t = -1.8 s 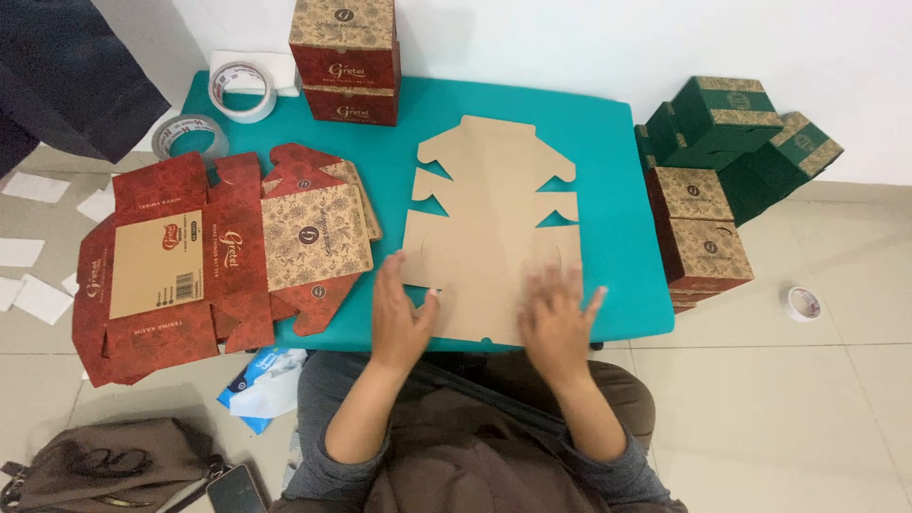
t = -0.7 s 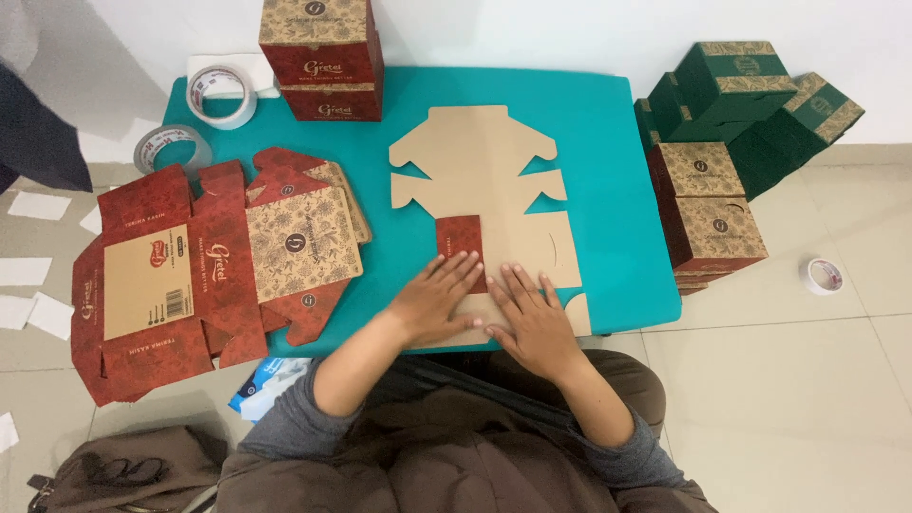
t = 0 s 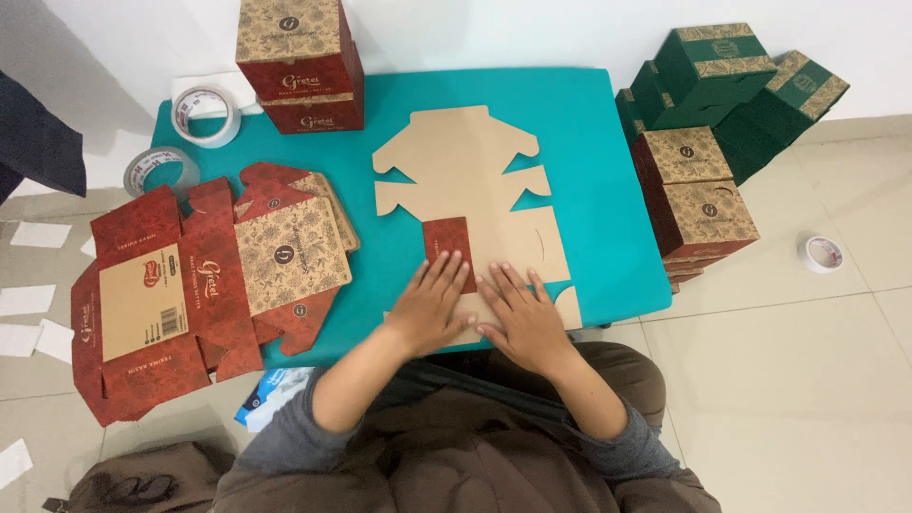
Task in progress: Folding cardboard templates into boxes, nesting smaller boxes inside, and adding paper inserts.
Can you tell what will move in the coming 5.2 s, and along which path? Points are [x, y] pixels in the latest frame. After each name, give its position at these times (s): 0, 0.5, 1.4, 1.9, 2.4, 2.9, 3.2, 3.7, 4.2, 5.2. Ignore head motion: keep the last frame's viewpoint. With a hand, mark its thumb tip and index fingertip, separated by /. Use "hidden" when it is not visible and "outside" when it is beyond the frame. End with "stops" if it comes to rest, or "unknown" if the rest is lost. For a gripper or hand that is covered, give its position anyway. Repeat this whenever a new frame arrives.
left hand: [474, 317]/[465, 266] [456, 284]/[462, 229] [393, 198]/[377, 163] [465, 236]/[456, 193] [472, 247]/[486, 196] [456, 245]/[468, 210] [455, 246]/[467, 210] [389, 203]/[371, 158] [421, 244]/[426, 200] [424, 188]/[419, 166]
right hand: [476, 329]/[476, 279] [468, 353]/[479, 280] [537, 179]/[544, 153] [492, 229]/[488, 188] [517, 233]/[503, 198] [522, 230]/[500, 202] [514, 220]/[495, 189] [512, 206]/[521, 149] [508, 206]/[498, 171] [526, 194]/[518, 184]

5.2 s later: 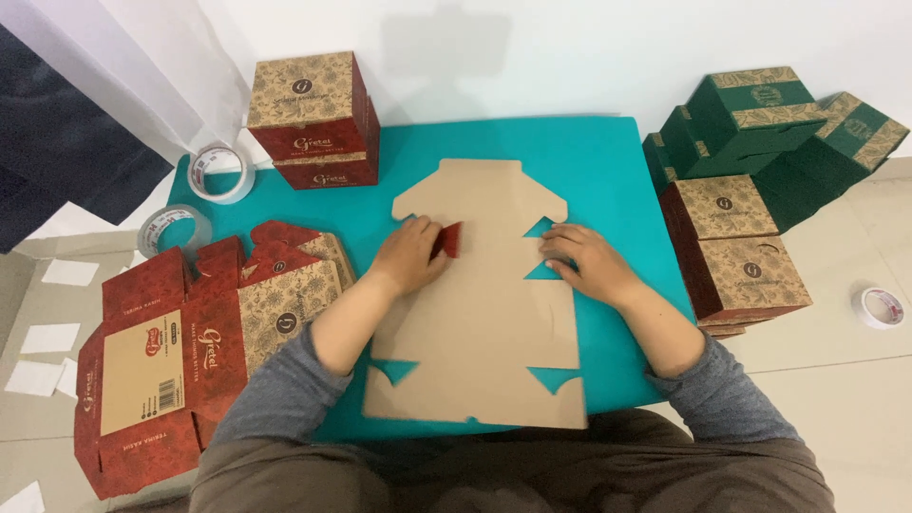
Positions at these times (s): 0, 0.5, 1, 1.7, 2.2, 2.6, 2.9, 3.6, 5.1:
red and tan cardboard box template: [477, 289] [488, 294] [487, 294] [492, 299] [489, 305] [492, 300] stops
left hand: [442, 254]/[438, 229] [411, 274]/[410, 249] [399, 240]/[379, 202] [414, 258]/[434, 238] [414, 260]/[435, 241] [416, 253]/[429, 199] [444, 271]/[448, 216] [468, 209]/[432, 148] [441, 210]/[454, 182]
right hand: [550, 263]/[542, 251] [553, 260]/[544, 251] [562, 219]/[564, 180] [517, 221]/[504, 196] [535, 276]/[516, 246] [538, 265]/[537, 226] [537, 265]/[537, 226] [536, 260]/[536, 224] [514, 205]/[505, 176]

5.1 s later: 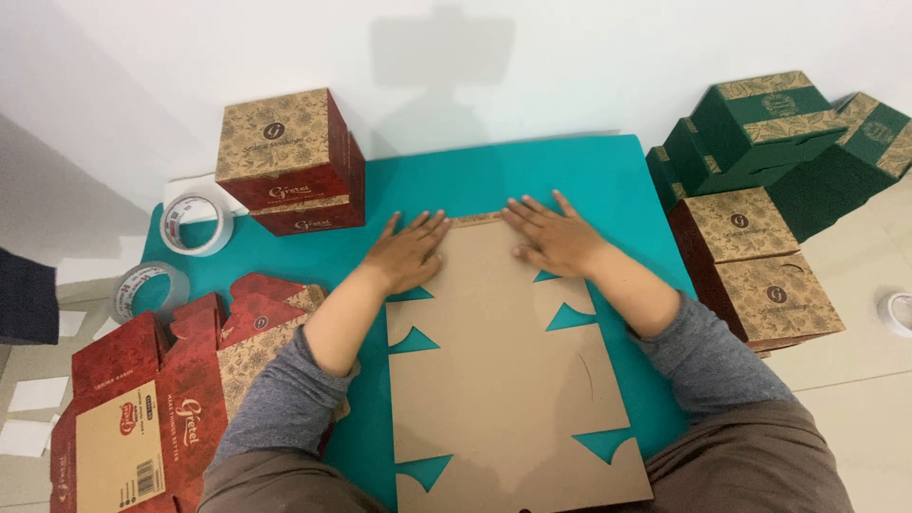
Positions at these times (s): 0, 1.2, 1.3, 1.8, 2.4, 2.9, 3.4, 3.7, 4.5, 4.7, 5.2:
red and tan cardboard box template: [496, 349] [494, 408] [496, 416] [494, 363] [492, 354] [499, 394] [498, 390] [498, 387] [492, 374] [491, 398] [494, 420]
left hand: [437, 257]/[449, 223] outside/[451, 469] outside/[437, 463] [400, 324]/[364, 277] [372, 294]/[381, 291] [387, 349]/[402, 339] [465, 348]/[461, 306] [458, 365]/[440, 298] [506, 467]/[500, 402] [509, 474]/[501, 405] [484, 506]/[478, 463]
right hand: [516, 248]/[505, 214] outside/[576, 466] [610, 510]/[582, 464] [586, 272]/[583, 242] [585, 267]/[582, 251] [603, 334]/[566, 324] [497, 359]/[498, 309] [527, 382]/[526, 295] [521, 280]/[507, 273] [533, 299]/[521, 303] [559, 463]/[548, 455]

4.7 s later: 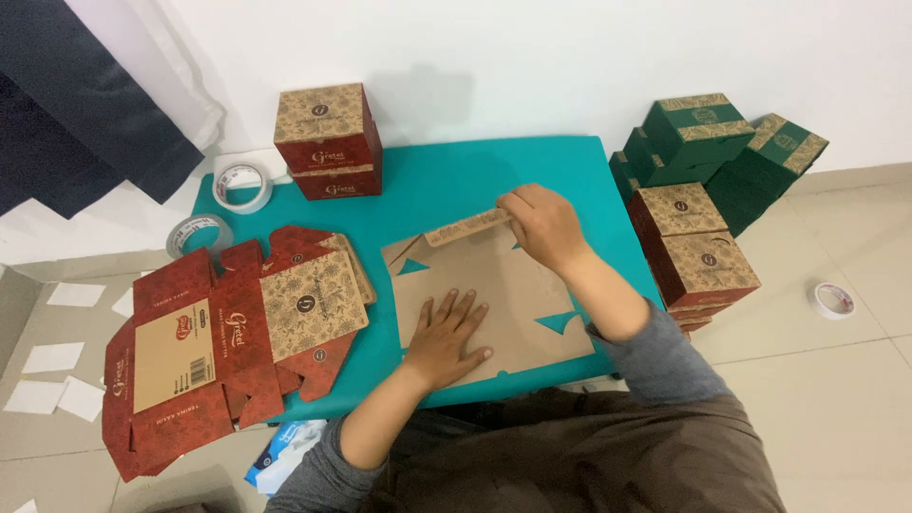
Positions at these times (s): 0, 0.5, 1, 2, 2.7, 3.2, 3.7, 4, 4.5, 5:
red and tan cardboard box template: [477, 288] [479, 311] [478, 319] [481, 317] [477, 323] [473, 319] [475, 313] [474, 285] [471, 265] [474, 283]
left hand: [490, 350]/[484, 309] [470, 369]/[466, 349] [461, 305]/[460, 267] [461, 311]/[449, 277] [445, 398]/[432, 322] [440, 396]/[424, 320] [441, 390]/[403, 309] [440, 389]/[416, 311] [439, 377]/[429, 332] [434, 395]/[431, 364]
right hand: [510, 205]/[501, 207] [529, 341]/[521, 337] [515, 392]/[515, 342] [468, 310]/[483, 266] [540, 389]/[535, 313] [512, 378]/[509, 328] [522, 319]/[526, 309] [507, 197]/[511, 193] [513, 205]/[516, 181] [550, 332]/[562, 301]

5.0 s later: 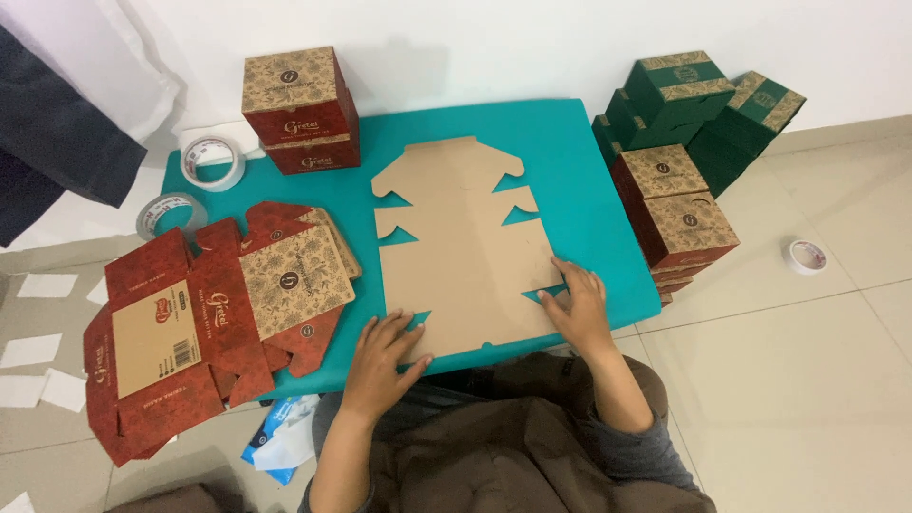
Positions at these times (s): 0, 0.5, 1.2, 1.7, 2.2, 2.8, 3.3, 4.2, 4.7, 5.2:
red and tan cardboard box template: [463, 247] [462, 263] [468, 260] [463, 257] [467, 261] [457, 254] [462, 253] [478, 253] [484, 252] [485, 243]
left hand: [430, 358]/[424, 328] [414, 356]/[384, 315] [468, 342]/[455, 299] [465, 314]/[455, 269] [470, 323]/[451, 248] [412, 309]/[392, 261] [454, 297]/[433, 259] [496, 312]/[502, 287] [501, 314]/[505, 306] [497, 311]/[504, 306]
right hand: [540, 291]/[551, 260] [542, 308]/[552, 272] [500, 349]/[500, 300] [492, 327]/[492, 275] [527, 365]/[525, 326] [538, 328]/[552, 296] [508, 375]/[532, 331] [502, 336]/[521, 304] [507, 316]/[526, 288] [513, 298]/[519, 278]

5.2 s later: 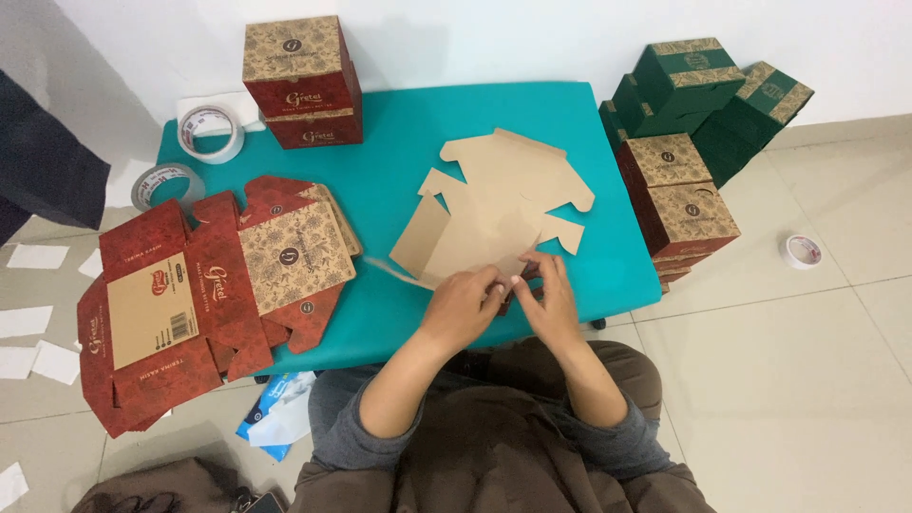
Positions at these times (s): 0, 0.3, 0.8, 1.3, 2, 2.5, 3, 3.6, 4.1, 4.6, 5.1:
red and tan cardboard box template: [487, 221] [494, 221] [479, 228] [478, 221] [482, 229] [471, 231] [471, 220] [477, 216] [470, 221] [467, 224] [463, 226]
left hand: [497, 290]/[504, 286] [386, 243]/[413, 227] [460, 305]/[485, 301] [467, 267]/[464, 256] [484, 271]/[482, 269] [487, 280]/[489, 268] [444, 282]/[432, 253] [420, 295]/[417, 258] [429, 286]/[420, 278] [421, 287]/[410, 293] [420, 285]/[408, 287]
right hand: [513, 279]/[520, 259] [532, 280]/[532, 263] [574, 236]/[556, 218] [477, 336]/[472, 307] [528, 280]/[537, 285] [504, 284]/[504, 271] [457, 299]/[457, 279] [520, 283]/[506, 280] [516, 297]/[515, 254] [515, 301]/[507, 268] [501, 282]/[495, 279]

